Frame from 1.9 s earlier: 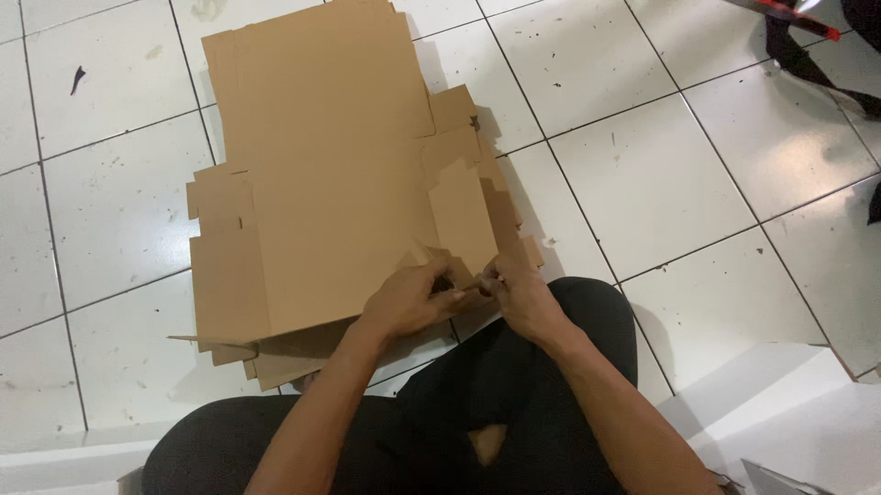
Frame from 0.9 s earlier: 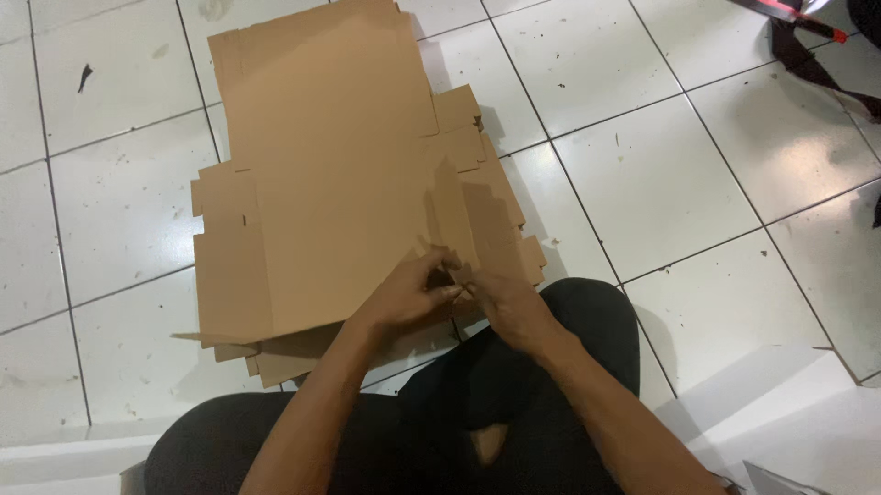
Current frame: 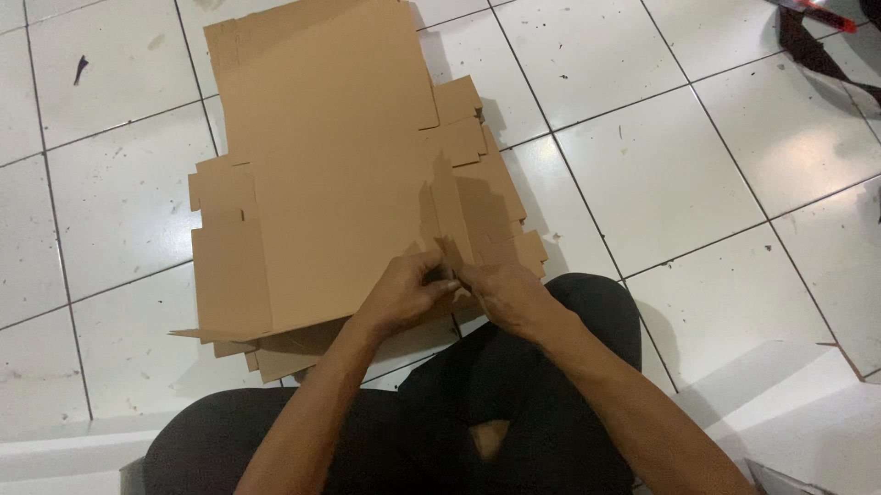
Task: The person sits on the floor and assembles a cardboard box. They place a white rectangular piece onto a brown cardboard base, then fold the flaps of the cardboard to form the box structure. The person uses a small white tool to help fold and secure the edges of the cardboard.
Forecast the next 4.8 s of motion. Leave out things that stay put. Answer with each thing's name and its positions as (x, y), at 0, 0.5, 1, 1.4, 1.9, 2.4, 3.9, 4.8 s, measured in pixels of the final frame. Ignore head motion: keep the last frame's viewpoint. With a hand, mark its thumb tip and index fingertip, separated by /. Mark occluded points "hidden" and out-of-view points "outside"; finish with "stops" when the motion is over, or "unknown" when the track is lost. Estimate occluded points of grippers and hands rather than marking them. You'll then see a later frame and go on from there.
brown cardboard box blank with white underside: (340, 170) (339, 171) (339, 173) (331, 169) (339, 164) (340, 164) (338, 160) (315, 175)
left hand: (455, 284)/(451, 283) (456, 289)/(456, 284) (458, 291)/(457, 281) (437, 262)/(445, 267) (369, 307)/(362, 291) (344, 315)/(343, 303) (285, 303)/(261, 298) (273, 329)/(287, 319)
right hand: (471, 281)/(473, 278) (469, 285)/(468, 287) (463, 287)/(463, 287) (455, 280)/(456, 274) (488, 248)/(499, 243) (429, 270)/(446, 238) (326, 321)/(305, 281) (310, 324)/(293, 293)

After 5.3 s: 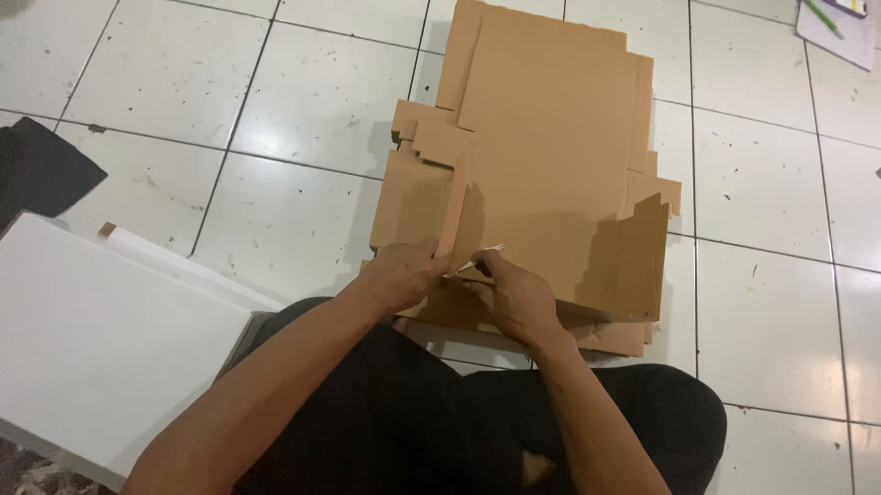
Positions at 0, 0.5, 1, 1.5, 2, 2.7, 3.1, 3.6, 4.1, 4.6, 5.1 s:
left hand: (434, 273)/(439, 269) (420, 272)/(428, 270) (411, 273)/(421, 275) (431, 278)/(429, 277) (434, 278)/(425, 278) (431, 273)/(424, 275) (427, 276)/(425, 277) (426, 278)/(433, 276) (435, 280)/(434, 279) (432, 279)/(430, 279) (432, 279)/(429, 274)

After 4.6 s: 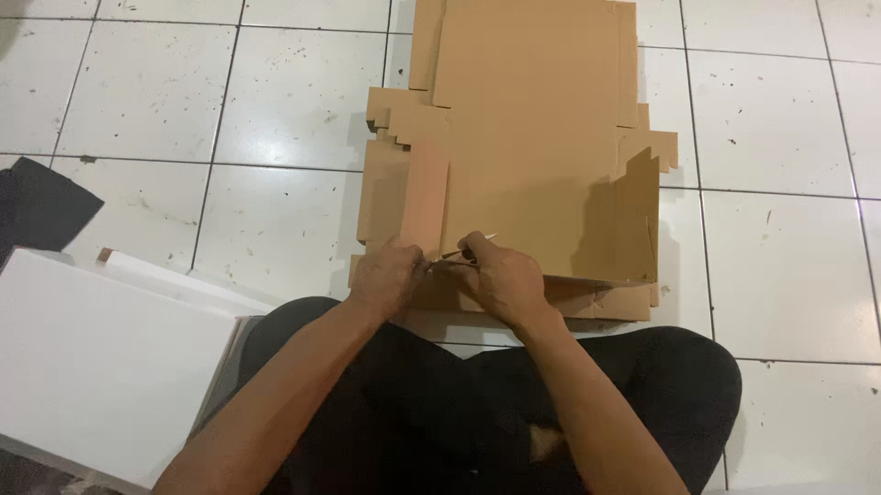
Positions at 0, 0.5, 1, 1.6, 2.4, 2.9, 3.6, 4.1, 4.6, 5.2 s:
left hand: (419, 265)/(418, 264) (420, 264)/(417, 260) (412, 266)/(415, 261) (413, 267)/(416, 268) (415, 271)/(420, 257) (419, 267)/(421, 265) (418, 271)/(429, 249) (417, 273)/(426, 255) (415, 275)/(419, 234) (409, 274)/(416, 269)
right hand: (463, 271)/(464, 249) (461, 270)/(464, 249) (451, 266)/(451, 241) (449, 259)/(453, 251) (449, 253)/(447, 236) (449, 259)/(445, 239) (446, 258)/(443, 240) (447, 258)/(444, 244) (451, 259)/(452, 231) (446, 265)/(450, 230)

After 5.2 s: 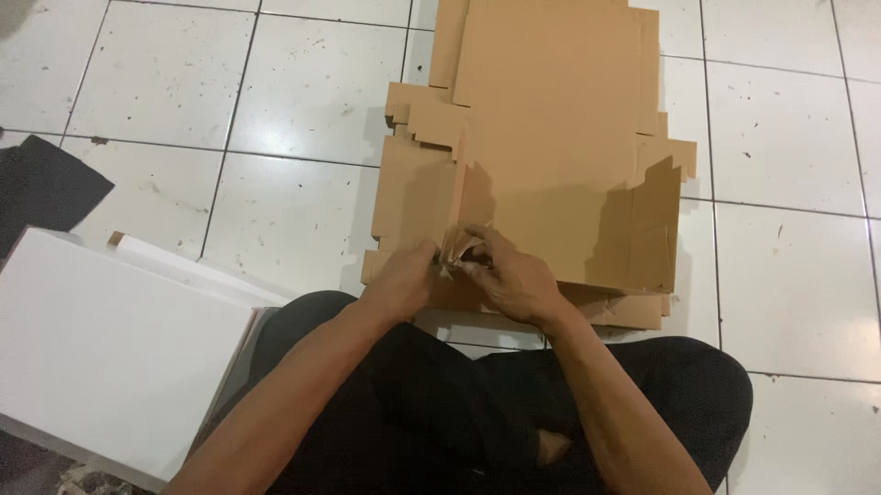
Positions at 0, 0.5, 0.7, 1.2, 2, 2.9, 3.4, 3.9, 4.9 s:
brown cardboard box blank with white underside: (546, 138) (550, 136) (551, 137) (549, 134) (552, 134) (548, 142) (569, 141) (565, 137) (573, 146)
left hand: (426, 271)/(433, 267) (434, 269)/(451, 261) (438, 266)/(441, 260) (439, 260)/(451, 246) (446, 273)/(444, 267) (437, 255)/(439, 253) (451, 259)/(448, 265) (460, 274)/(457, 269) (478, 282)/(484, 271)
right hand: (469, 264)/(472, 229) (469, 273)/(466, 235) (472, 271)/(469, 231) (473, 271)/(473, 229) (476, 267)/(471, 231) (474, 265)/(469, 232) (492, 261)/(477, 238) (508, 269)/(510, 259) (516, 277)/(531, 287)

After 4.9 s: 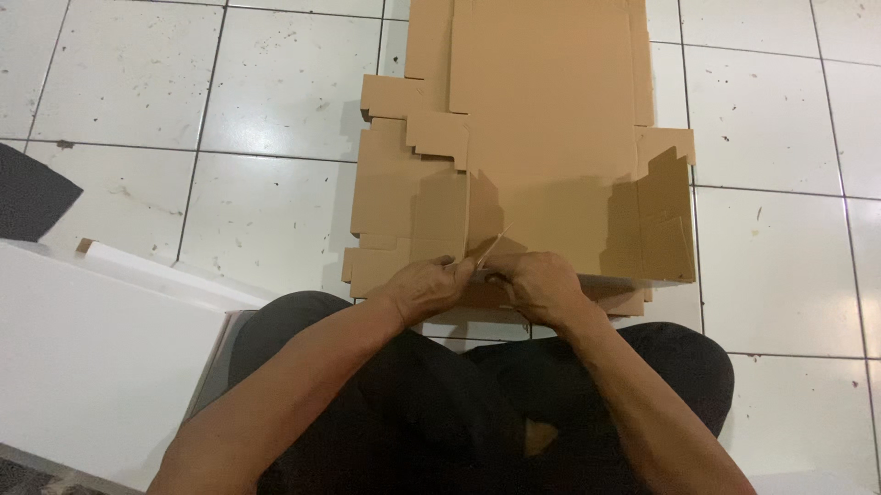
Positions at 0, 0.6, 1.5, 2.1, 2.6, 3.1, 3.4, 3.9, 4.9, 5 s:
brown cardboard box blank with white underside: (545, 136) (549, 137) (568, 148) (565, 148) (561, 146) (561, 145) (563, 146) (569, 146) stops
left hand: (457, 277)/(462, 265) (449, 280)/(456, 252) (457, 287)/(461, 271) (467, 289)/(490, 271) (456, 280)/(474, 257) (477, 275)/(474, 254) (441, 249)/(450, 247) (432, 250)/(421, 248) (469, 297)/(473, 291) (469, 296)/(474, 288)
right hand: (492, 271)/(508, 280) (495, 268)/(496, 277) (486, 281)/(489, 266) (505, 286)/(504, 275) (508, 278)/(506, 272) (503, 275)/(501, 268) (502, 305)/(495, 294) (495, 303)/(497, 284) (497, 281)/(505, 260) (493, 282)/(502, 263)

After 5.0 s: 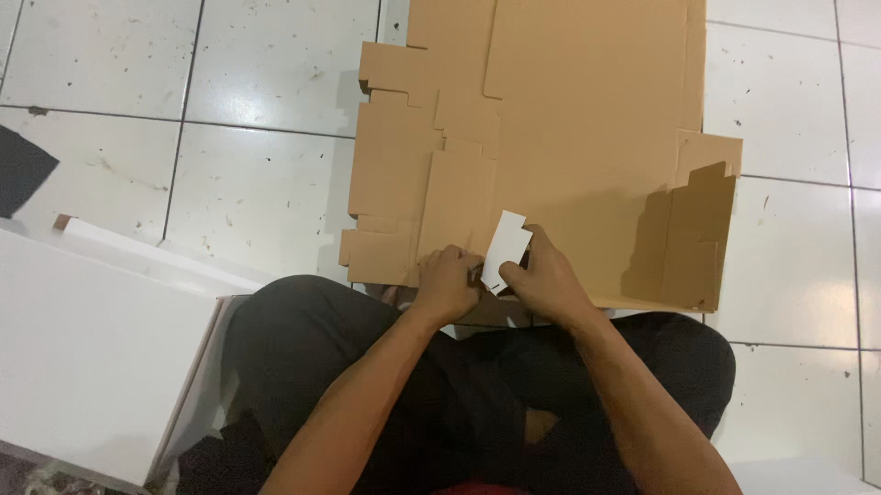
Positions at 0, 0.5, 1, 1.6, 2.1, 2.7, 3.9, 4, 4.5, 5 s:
left hand: (473, 283)/(479, 275) (453, 271)/(463, 262) (457, 272)/(475, 264) (469, 270)/(473, 268) (472, 283)/(480, 268) (433, 251)/(410, 232) (466, 263)/(465, 269) (464, 265)/(463, 270) (475, 274)/(476, 277) (465, 269)/(473, 272)
right hand: (502, 271)/(510, 250) (509, 264)/(516, 248) (505, 275)/(506, 247) (501, 273)/(504, 245) (501, 247)/(509, 249) (502, 233)/(510, 240) (507, 229)/(511, 237) (505, 229)/(511, 236) (495, 227)/(502, 235) (507, 221)/(504, 237)

